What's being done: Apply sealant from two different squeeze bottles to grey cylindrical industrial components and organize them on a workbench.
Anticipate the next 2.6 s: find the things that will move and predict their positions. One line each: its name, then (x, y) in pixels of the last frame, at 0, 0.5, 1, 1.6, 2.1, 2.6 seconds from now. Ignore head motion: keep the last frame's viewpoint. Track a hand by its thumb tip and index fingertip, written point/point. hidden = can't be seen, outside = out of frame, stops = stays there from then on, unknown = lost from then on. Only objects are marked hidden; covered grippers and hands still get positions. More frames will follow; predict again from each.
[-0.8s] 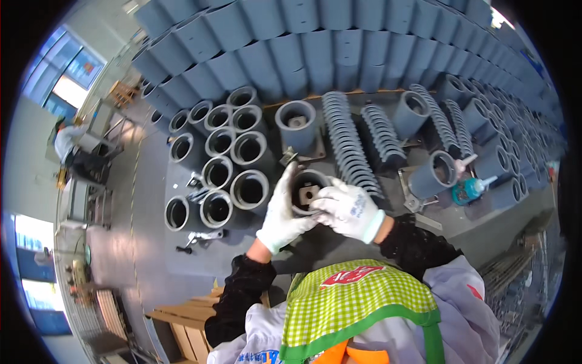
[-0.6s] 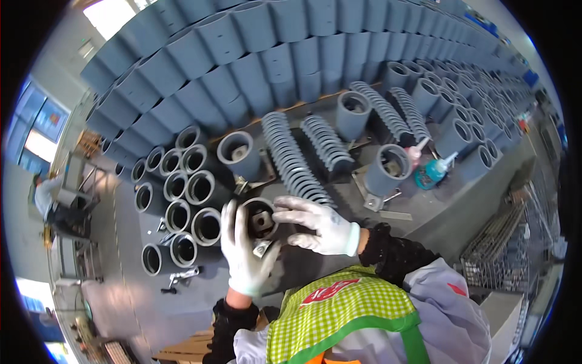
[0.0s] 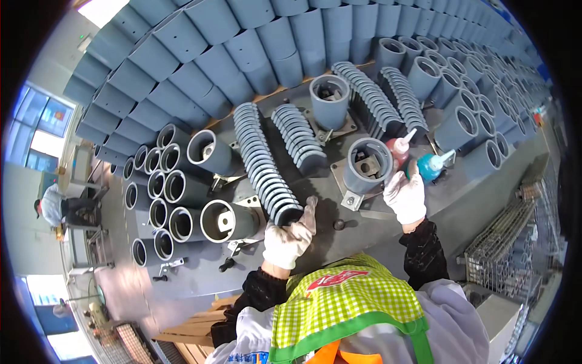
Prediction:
curved grey half-shell piece: (289, 216) (292, 232) (315, 265) (291, 273) (272, 273) (285, 259)
red squeeze bottle: (397, 150) (404, 157) (332, 256) (282, 308) (309, 217) (302, 213)
left hand: (276, 212)/(309, 202) (272, 221)/(306, 218) (286, 233)/(331, 241) (257, 246)/(303, 249) (246, 251)/(285, 255) (271, 239)/(301, 244)
right hand: (413, 157)/(397, 156) (418, 159)/(398, 154) (409, 247)/(370, 182) (350, 319)/(315, 248) (325, 203)/(303, 213) (426, 176)/(404, 157)

